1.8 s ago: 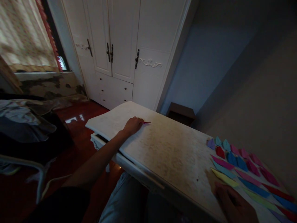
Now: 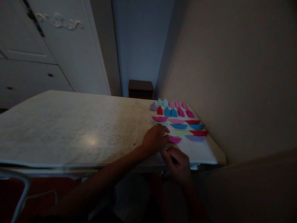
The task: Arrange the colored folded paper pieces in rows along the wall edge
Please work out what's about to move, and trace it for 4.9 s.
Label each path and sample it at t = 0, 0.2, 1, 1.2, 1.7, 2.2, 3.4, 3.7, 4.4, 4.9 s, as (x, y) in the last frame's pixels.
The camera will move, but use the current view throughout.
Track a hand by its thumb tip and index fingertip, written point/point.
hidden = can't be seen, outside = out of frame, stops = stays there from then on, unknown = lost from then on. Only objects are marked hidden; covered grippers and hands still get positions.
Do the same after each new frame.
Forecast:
left hand: (166, 136)/(169, 133) (170, 140)/(173, 136) (170, 143)/(173, 137) (162, 145)/(164, 141) (100, 134)/(105, 134) (81, 131)/(87, 130) (78, 129)/(83, 129) stops
right hand: (164, 152)/(166, 161) (164, 152)/(166, 162) (165, 151)/(168, 162) (165, 150)/(167, 161) (144, 137)/(146, 147) (106, 138)/(109, 139) (106, 143)/(106, 145) stops

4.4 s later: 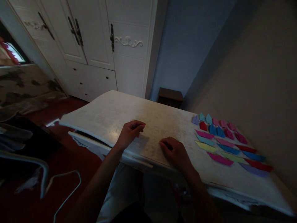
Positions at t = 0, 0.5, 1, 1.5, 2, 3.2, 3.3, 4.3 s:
red folded paper piece: (203, 126) (203, 126) (203, 126) (203, 126) (199, 127) (183, 135) (179, 135) (170, 133)
mint folded paper piece: (209, 119) (209, 119) (209, 119) (209, 119) (210, 117) hidden hidden (178, 125)
light pink folded paper piece: (216, 121) (216, 121) (216, 121) (216, 121) (216, 121) (194, 124) (193, 122) (179, 118)
light pink folded paper piece: (224, 123) (224, 123) (224, 123) (224, 123) hidden (205, 121) (203, 121) (208, 124)
pink folded paper piece: (232, 126) (232, 126) (232, 126) (233, 126) hidden hidden hidden (217, 129)
blue folded paper piece: (213, 129) (213, 129) (213, 129) (213, 129) (213, 129) (202, 132) (203, 133) (193, 125)
blue folded paper piece: (220, 131) (220, 131) (220, 131) (220, 131) (214, 133) (204, 137) (205, 138) (197, 134)
magenta folded paper piece: (241, 138) (241, 138) (241, 138) (241, 138) (241, 138) (226, 135) (226, 135) hidden
pink paper boat: (226, 142) (226, 142) (226, 142) (226, 142) (226, 142) hidden hidden (218, 144)
blue paper boat: (228, 149) (228, 149) (228, 149) (228, 149) (228, 149) (222, 149) (222, 149) (226, 149)
left hand: (145, 125)/(145, 125) (145, 126)/(145, 125) (146, 126)/(145, 125) (184, 120)/(182, 118) (217, 121)/(210, 113) (195, 129)/(193, 125) (191, 130)/(189, 125) (172, 125)/(177, 120)
right hand: (162, 143)/(160, 145) (162, 143)/(160, 145) (170, 150)/(167, 152) (231, 125)/(235, 119) (216, 122)/(220, 119) (200, 129)/(196, 123) (199, 129)/(194, 124) (220, 130)/(219, 126)

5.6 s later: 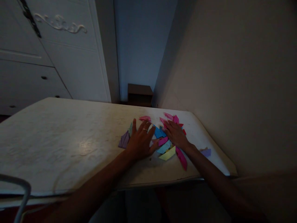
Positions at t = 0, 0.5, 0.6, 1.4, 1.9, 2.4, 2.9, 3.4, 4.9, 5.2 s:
magenta paper boat: (162, 142) (160, 142) (160, 142) (150, 132) (150, 131) (148, 130) stops
red folded paper piece: hidden (137, 140) (137, 140) (131, 139) hidden hidden hidden hidden hidden hidden
mint folded paper piece: hidden (143, 127) (143, 127) (143, 127) (139, 124) (135, 122) (136, 123) (134, 122) stops
red paper boat: (181, 126) hidden hidden hidden hidden hidden (175, 129) (164, 126) (166, 127) hidden
light blue paper boat: (164, 147) (163, 149) (163, 148) hidden hidden (146, 132) (144, 130) (143, 130) hidden hidden
blue paper boat: hidden hidden (174, 138) (174, 140) (173, 139) (171, 138) (170, 139) (165, 142) (170, 144) (170, 144)
light green paper boat: hidden hidden (179, 145) (176, 145) (176, 145) (175, 144) (174, 142) (171, 130) (164, 121) (163, 125)
left hand: (157, 141)/(155, 129) (189, 192)/(189, 172) (189, 191)/(188, 171) (152, 153)/(156, 144) (147, 136)/(143, 122) (141, 134)/(137, 123) (136, 133)/(135, 120) (138, 134)/(137, 121) (145, 137)/(144, 130) (144, 137)/(145, 129)
right hand: (163, 129)/(164, 122) (168, 125)/(166, 120) (174, 122)/(170, 118) (170, 129)/(170, 124) (171, 128)/(171, 122) (170, 144)/(169, 128) (172, 144)/(168, 132) (168, 132)/(169, 121) (166, 118)/(165, 115) (166, 122)/(164, 119)

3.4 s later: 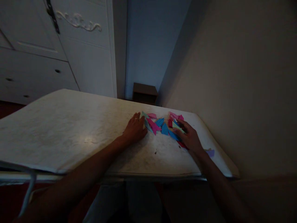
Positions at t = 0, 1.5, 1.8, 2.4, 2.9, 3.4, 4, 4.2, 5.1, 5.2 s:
pink folded paper piece: (174, 116) hidden hidden hidden (168, 118) (163, 122) (188, 126) (206, 138) (178, 130) (175, 129)
magenta folded paper piece: hidden hidden hidden (172, 123) (170, 125) (168, 127) (165, 131) (165, 131) hidden hidden
red paper boat: (170, 123) (171, 125) hidden hidden hidden hidden (180, 127) (180, 127) (171, 124) (170, 124)
light blue paper boat: (148, 126) hidden hidden hidden hidden hidden hidden hidden (134, 131) (134, 131)
blue paper boat: (173, 135) (179, 136) (179, 136) (179, 136) (179, 136) (179, 136) (179, 136) (179, 136) (171, 133) hidden
light green paper boat: (177, 127) (170, 118) (168, 122) (153, 123) stops
red paper boat: (182, 145) (182, 145) (182, 145) (182, 145) (182, 145) (182, 145) (182, 145) (182, 145) (172, 138) (171, 138)
left hand: (145, 128)/(144, 117) (152, 132)/(151, 125) (151, 131)/(151, 125) (160, 129)/(159, 120) (169, 129)/(167, 120) (159, 132)/(159, 122) (159, 129)/(162, 117) (164, 131)/(167, 119) (166, 137)/(170, 132) (166, 136)/(170, 131)
right hand: (174, 128)/(175, 119) (173, 115)/(171, 113) (172, 120)/(170, 117) (175, 117)/(176, 111) (171, 119)/(168, 122) (164, 128)/(163, 122) (191, 127)/(188, 126) (206, 138)/(206, 137) unknown

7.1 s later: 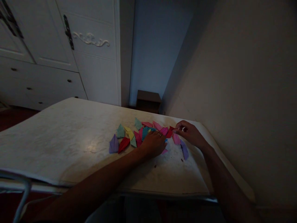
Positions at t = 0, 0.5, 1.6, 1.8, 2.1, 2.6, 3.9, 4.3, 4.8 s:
red folded paper piece: (124, 144) (124, 144) (124, 144) (124, 144) (124, 144) (124, 144) (117, 148) (118, 150) (117, 155)
pink folded paper piece: (176, 139) (176, 139) (176, 139) (176, 139) (176, 139) (176, 139) (176, 139) (166, 141) hidden
pink paper boat: (164, 151) (164, 151) (164, 151) (164, 151) (164, 151) (164, 151) (164, 151) (164, 151) (153, 150)
red paper boat: (170, 133) (166, 136) (166, 136) (166, 136) (166, 136) (166, 136) (166, 136) (163, 138) hidden
light blue paper boat: (133, 142) (133, 142) (133, 142) (133, 142) (133, 142) (133, 142) (133, 142) (128, 145) (131, 148)
yellow paper boat: (129, 133) (129, 133) (129, 133) (129, 133) (129, 133) (129, 133) (120, 136) (119, 136) hidden
light green paper boat: (154, 132) (154, 132) (154, 132) (154, 132) (154, 132) (154, 132) (154, 132) (154, 132) (144, 134)
left hand: (166, 144)/(165, 140) (160, 131)/(161, 128) (155, 134)/(152, 126) (154, 133)/(151, 128) (151, 132)/(148, 126) (149, 127)/(146, 125) (122, 149)/(122, 135) (124, 154)/(123, 134) (136, 145)/(138, 126)
right hand: (173, 130)/(175, 130) (164, 121)/(164, 123) (154, 134)/(154, 129) (153, 134)/(152, 127) (151, 134)/(151, 132) (169, 122)/(165, 124) (179, 143)/(182, 140) (166, 144)/(170, 132) (150, 136)/(153, 124)

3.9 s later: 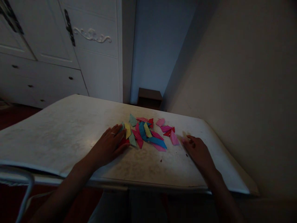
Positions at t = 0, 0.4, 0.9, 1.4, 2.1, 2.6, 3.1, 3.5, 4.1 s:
red folded paper piece: (124, 142) (125, 144) (125, 149) (115, 149) (102, 148) (102, 148) (102, 148) (102, 148) (105, 143)
light pink folded paper piece: (161, 122) (161, 122) (156, 119) (138, 113) stops
pink paper boat: (159, 147) (159, 147) (155, 146) (152, 146) (142, 145) (142, 145) (142, 145) (142, 145) hidden
light blue paper boat: (132, 141) (133, 141) (136, 142) (128, 142) (111, 138) stops
blue paper boat: (157, 142) (157, 142) (156, 144) (145, 145) (134, 149) (134, 149) (134, 149) (134, 149) (132, 143)
yellow paper boat: (128, 130) (127, 130) hidden hidden hidden (92, 134) (92, 134) (91, 131) (92, 128)
light green paper boat: (147, 130) (147, 130) (147, 130) (138, 126) (135, 119) (134, 122) stops
left hand: (128, 144)/(127, 131) (130, 149)/(128, 130) (141, 140)/(142, 122) (136, 137)/(134, 118) (115, 124)/(116, 119) (105, 115)/(104, 116) (93, 118)/(93, 121) (100, 136)/(97, 124) (112, 144)/(111, 135)
right hand: (183, 139)/(185, 136) (170, 140)/(174, 128) (155, 132)/(157, 121) (135, 133)/(137, 118) (130, 124)/(135, 110) (140, 119)/(143, 109) (138, 122)/(139, 117) (138, 125)/(138, 120) (130, 151)/(127, 132)

